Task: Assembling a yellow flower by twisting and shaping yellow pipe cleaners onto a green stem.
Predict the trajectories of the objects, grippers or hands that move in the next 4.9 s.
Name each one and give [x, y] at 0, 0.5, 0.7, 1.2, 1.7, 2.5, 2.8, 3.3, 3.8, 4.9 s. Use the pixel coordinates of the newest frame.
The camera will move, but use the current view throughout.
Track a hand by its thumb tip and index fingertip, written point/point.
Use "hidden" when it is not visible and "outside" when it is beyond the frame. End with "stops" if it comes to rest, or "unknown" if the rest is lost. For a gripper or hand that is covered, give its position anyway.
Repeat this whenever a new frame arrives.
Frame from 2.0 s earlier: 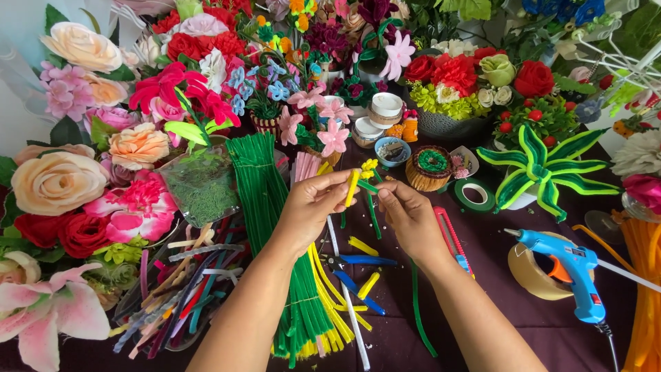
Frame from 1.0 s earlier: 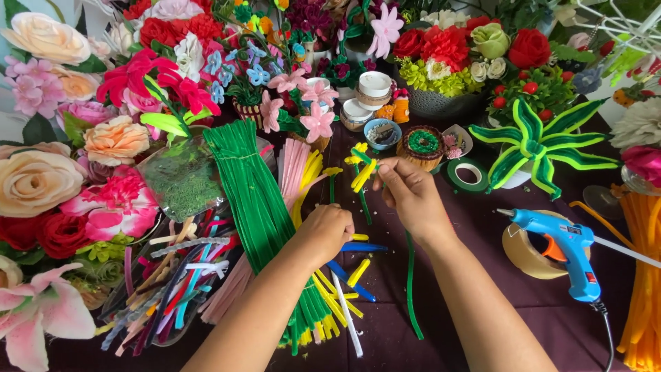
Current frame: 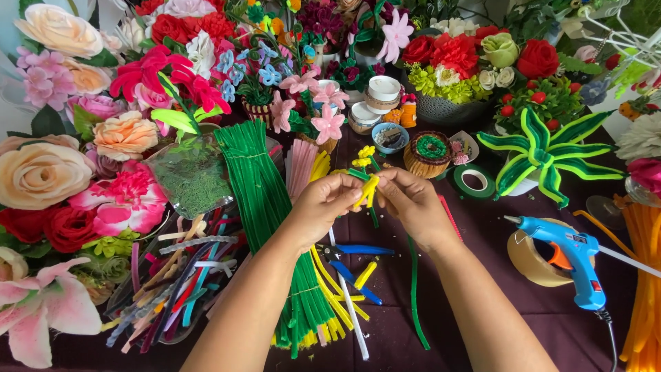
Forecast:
long green pipe cleaner stem: [413, 253] [418, 241] [418, 243] [432, 230] [437, 231] [417, 244] [412, 242] [407, 250] [412, 252] [416, 283]
short yellow pipe cleaner piece: [370, 191] [381, 180] [378, 184] [400, 169] [402, 168] [374, 193] [374, 193] [365, 200] [366, 197] [371, 195]
short yellow pipe cleaner piece: [364, 193] [369, 194] [391, 255] [391, 255] [394, 260] [343, 163] [346, 169] [356, 178] [368, 184] [374, 182]
left hand: [362, 191]/[365, 189] [364, 201]/[366, 194] [365, 197]/[370, 193] [382, 257]/[386, 253] [384, 263]/[377, 263] [349, 168]/[342, 159] [349, 171]/[352, 154] [355, 179]/[360, 162] [374, 185]/[375, 166] [373, 187]/[376, 179]
right hand: [379, 181]/[370, 180] [397, 171]/[386, 162] [396, 172]/[384, 163] [417, 159]/[406, 151] [421, 157]/[410, 150] [386, 180]/[376, 178] [387, 179]/[377, 178] [378, 183]/[369, 182] [380, 181]/[371, 182] [385, 183]/[386, 187]

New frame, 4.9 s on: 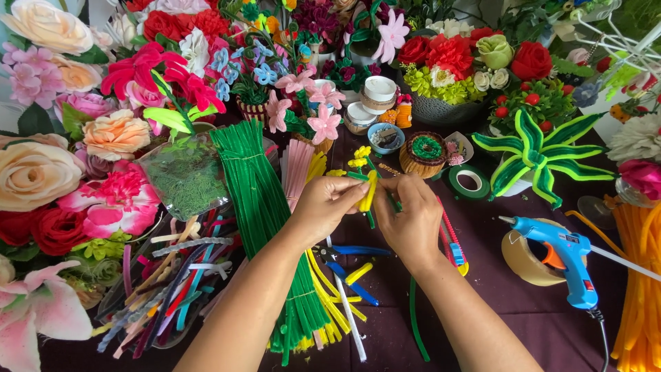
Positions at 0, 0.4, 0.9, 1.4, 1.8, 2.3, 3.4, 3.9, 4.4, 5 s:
long green pipe cleaner stem: [412, 284] [413, 280] [411, 278] [409, 267] [411, 274] [413, 281] [417, 270] [431, 258] [431, 256] [429, 264]
short yellow pipe cleaner piece: [368, 196] [369, 192] [373, 191] [378, 192] [371, 197] [366, 201] [372, 188] [392, 190] [397, 193] [387, 203]
short yellow pipe cleaner piece: [371, 184] [364, 189] [365, 190] [366, 191] [364, 197] [368, 183] hidden [382, 180] [383, 180] [373, 189]
short yellow pipe cleaner piece: [358, 273] [358, 273] [358, 273] [358, 273] [358, 273] [358, 273] [358, 273] [364, 271] [362, 188] [362, 187]
left hand: [369, 188]/[372, 180] [364, 183]/[368, 177] [365, 187]/[371, 182] [363, 188]/[365, 170] [364, 189]/[373, 166] [377, 190]/[377, 169] [371, 196]/[372, 193] [367, 281]/[363, 269] [367, 188]/[368, 185] [362, 187]/[366, 166]
right hand: [381, 184]/[382, 189] [381, 182]/[381, 183] [383, 183]/[381, 184] [375, 183]/[371, 183] [379, 183]/[378, 183] [379, 182]/[378, 182] [362, 190]/[362, 182] [401, 169]/[398, 169] [400, 171]/[398, 170] [384, 177]/[381, 179]

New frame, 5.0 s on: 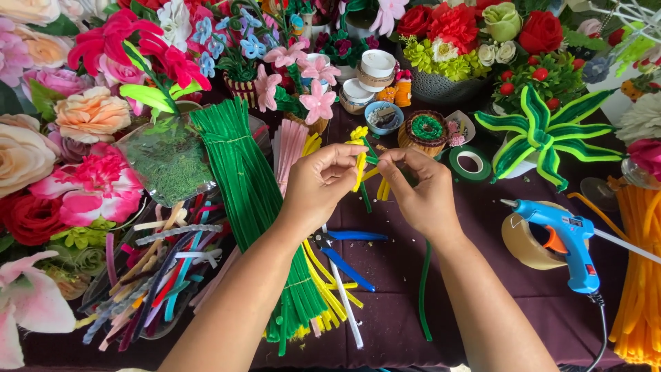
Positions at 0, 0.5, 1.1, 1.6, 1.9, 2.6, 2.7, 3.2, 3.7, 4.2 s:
long green pipe cleaner stem: [428, 251] [421, 246] [420, 245] [418, 247] [408, 247] [416, 253] [414, 253] [409, 256] [403, 257] [410, 259]
short yellow pipe cleaner piece: [384, 188] [384, 191] [384, 191] [381, 191] [373, 191] [373, 199] [372, 200] [351, 185] [361, 181] [371, 176]
short yellow pipe cleaner piece: [370, 174] [367, 178] [366, 180] [377, 191] [370, 190] [369, 199] [367, 200] hidden hidden hidden
short yellow pipe cleaner piece: [358, 172] [361, 170] [361, 171] [362, 176] [359, 176] [348, 182] [349, 185] [346, 188] hidden hidden
left hand: [358, 171]/[362, 149] [361, 166]/[370, 145] [361, 166]/[369, 144] [360, 171]/[369, 144] [356, 171]/[357, 131] [366, 180]/[360, 152] [369, 189]/[371, 162] [359, 192]/[361, 169] [352, 192]/[359, 145] [366, 182]/[365, 192]
right hand: [382, 160]/[378, 162] [380, 163]/[375, 164] [376, 164]/[374, 164] [373, 164]/[371, 162] [370, 168]/[371, 158] [364, 170]/[364, 166] [360, 173]/[360, 170] [358, 175]/[358, 169] [361, 174]/[357, 172] [380, 163]/[376, 167]

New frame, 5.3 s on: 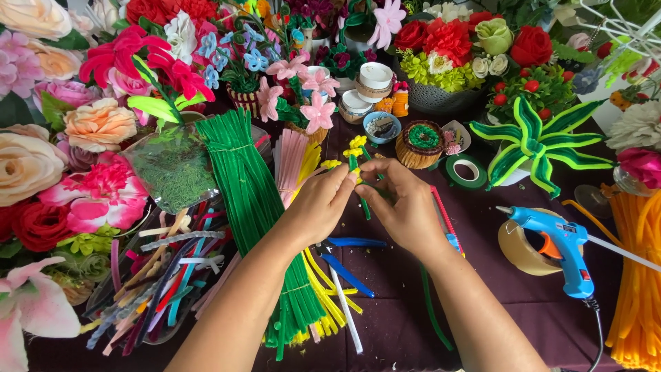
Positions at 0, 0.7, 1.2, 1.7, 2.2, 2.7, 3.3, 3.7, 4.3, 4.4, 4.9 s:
long green pipe cleaner stem: [424, 277] [420, 283] [431, 274] [484, 262] [374, 199] [479, 260] [394, 199] [409, 267] [385, 194] [386, 194] [411, 262]
short yellow pipe cleaner piece: [356, 176] [349, 187] hidden hidden hidden hidden [348, 161] [340, 157] [338, 161] [338, 162] [360, 157]
left hand: [353, 177]/[351, 190] [356, 176]/[354, 201] [345, 191]/[345, 216] [346, 202]/[345, 227] [359, 201]/[333, 223] [353, 206]/[323, 224] [372, 181]/[368, 163] [361, 172]/[358, 172] [353, 177]/[352, 167] [353, 179]/[349, 160] [354, 176]/[349, 160]
right hand: [359, 186]/[365, 171] [361, 181]/[357, 174] [357, 203]/[363, 192] [356, 212]/[352, 197] [356, 204]/[369, 205] [353, 204]/[353, 206] [364, 182]/[369, 187] [361, 179]/[361, 181] [364, 185]/[363, 185] stops

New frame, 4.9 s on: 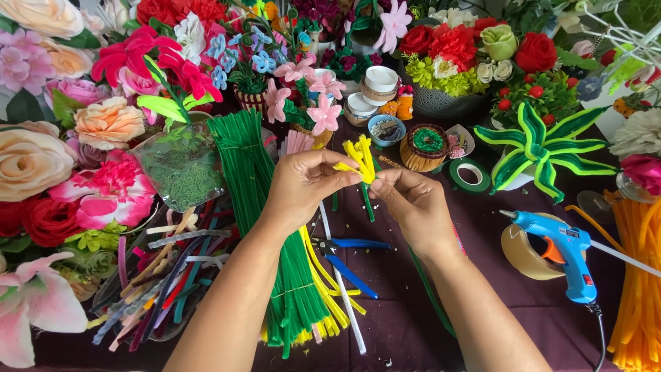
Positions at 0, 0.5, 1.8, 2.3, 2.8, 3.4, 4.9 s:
long green pipe cleaner stem: [416, 263] [413, 263] [430, 291] [397, 197] [377, 186] [479, 222] [452, 196]
short yellow pipe cleaner piece: [367, 159] [366, 160] [343, 158] [351, 180] hidden hidden hidden
short yellow pipe cleaner piece: [356, 157] [353, 159] [337, 161] [345, 185] hidden hidden hidden
short yellow pipe cleaner piece: [347, 167] [342, 166] [333, 164] [341, 189] hidden hidden hidden
left hand: [361, 178]/[356, 162] [361, 175]/[356, 142] [361, 172]/[361, 163] [364, 188]/[371, 169] [363, 195]/[362, 201] [353, 178]/[355, 186] [341, 154]/[347, 174]
right hand: [372, 182]/[371, 185] [368, 186]/[367, 188] [363, 184]/[364, 186] [379, 188]/[373, 184] [383, 185]/[374, 184] [380, 174]/[378, 174] [359, 159]/[362, 154]

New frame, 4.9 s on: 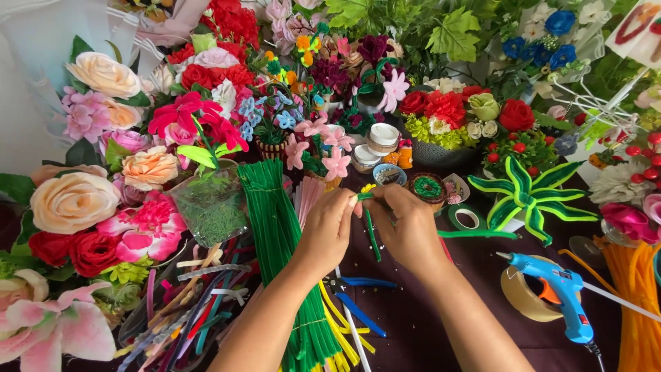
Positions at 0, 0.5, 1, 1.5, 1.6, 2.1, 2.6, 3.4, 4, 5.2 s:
long green pipe cleaner stem: [449, 235] [443, 245] [446, 249] [439, 224] [444, 241] [380, 222] [450, 242] [454, 228] [368, 212] [363, 207]
short yellow pipe cleaner piece: hidden hidden hidden hidden hidden hidden hidden [366, 184] [342, 194] [338, 188]
short yellow pipe cleaner piece: hidden hidden hidden hidden hidden hidden hidden [361, 188] [336, 198] [332, 194]
short yellow pipe cleaner piece: hidden hidden hidden hidden hidden hidden hidden [357, 192] [332, 201] [328, 199]
left hand: [352, 197]/[357, 214] [362, 211]/[364, 221] [356, 209]/[361, 214] [353, 226]/[355, 230] [353, 228]/[354, 232] [363, 222]/[361, 238] [354, 210]/[352, 225] [360, 200]/[332, 167] [361, 205]/[358, 201] [364, 199]/[360, 193]
right hand: [367, 202]/[370, 197] [373, 203]/[372, 205] [367, 207]/[368, 207] [369, 213]/[363, 216] [371, 216]/[366, 215] [373, 220]/[367, 216] [374, 207]/[367, 205] [385, 200]/[387, 201] [371, 212]/[368, 217] [367, 210]/[366, 208]

